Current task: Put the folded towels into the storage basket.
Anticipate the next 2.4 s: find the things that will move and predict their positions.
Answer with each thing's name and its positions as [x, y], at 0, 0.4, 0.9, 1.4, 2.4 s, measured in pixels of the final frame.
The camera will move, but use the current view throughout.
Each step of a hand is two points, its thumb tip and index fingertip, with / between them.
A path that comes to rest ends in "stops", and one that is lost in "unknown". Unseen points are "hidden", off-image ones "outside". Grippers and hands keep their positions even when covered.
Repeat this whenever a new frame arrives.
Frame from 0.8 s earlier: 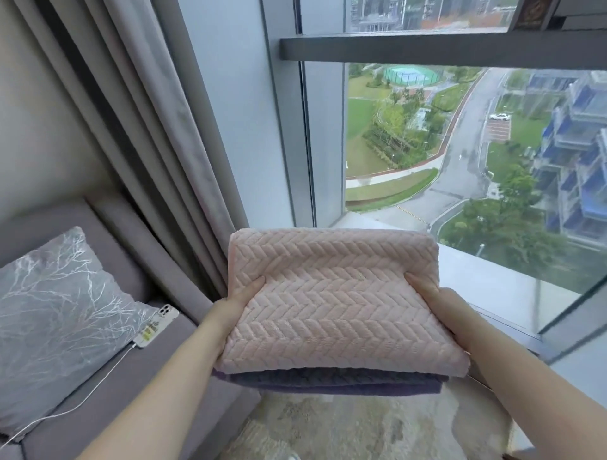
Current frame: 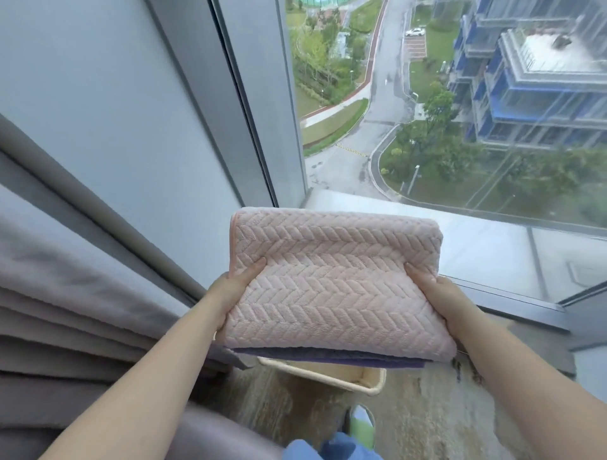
stack of folded towels, pink on top: [335, 284] [327, 282] [323, 323] [326, 334] [323, 333]
left hand: [268, 259]/[263, 268] [281, 257]/[280, 269] [290, 299]/[280, 302] [295, 317]/[285, 318] [314, 339]/[311, 299]
right hand: [405, 263]/[403, 281] [380, 273]/[378, 283] [359, 320]/[364, 319] [355, 330]/[359, 333] [338, 345]/[359, 314]

